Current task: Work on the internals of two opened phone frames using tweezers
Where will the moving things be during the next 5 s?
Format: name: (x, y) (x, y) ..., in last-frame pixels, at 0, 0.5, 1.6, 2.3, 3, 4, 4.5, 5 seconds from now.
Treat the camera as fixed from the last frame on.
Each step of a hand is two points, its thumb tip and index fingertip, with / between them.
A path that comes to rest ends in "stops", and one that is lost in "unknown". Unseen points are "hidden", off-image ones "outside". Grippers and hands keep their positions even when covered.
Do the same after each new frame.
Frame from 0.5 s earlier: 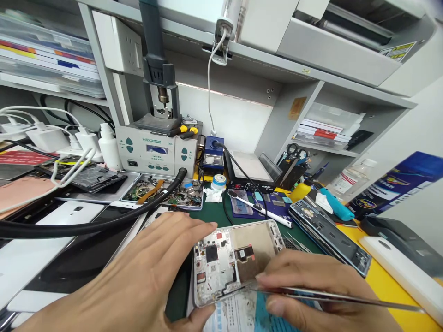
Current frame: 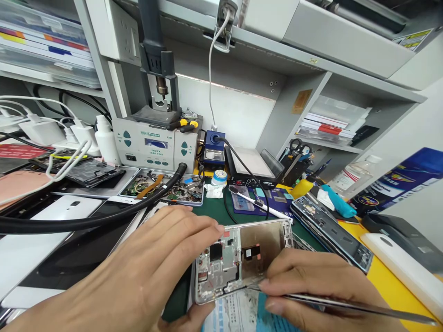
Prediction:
long metal tweezers: (332, 302) (326, 292) (311, 277) (318, 281) (313, 280) stops
left hand: (193, 283)/(215, 236) (196, 285)/(214, 225) (199, 285)/(215, 225) (194, 289)/(220, 232) (194, 290)/(216, 233) (191, 290)/(215, 232) (193, 285)/(216, 227) (192, 286)/(216, 228)
right hand: (254, 311)/(247, 290) (263, 304)/(253, 299) (264, 290)/(260, 293) (264, 292)/(257, 297) (263, 294)/(254, 291) (267, 293)/(263, 290) (264, 294)/(254, 293) (266, 295)/(258, 294)

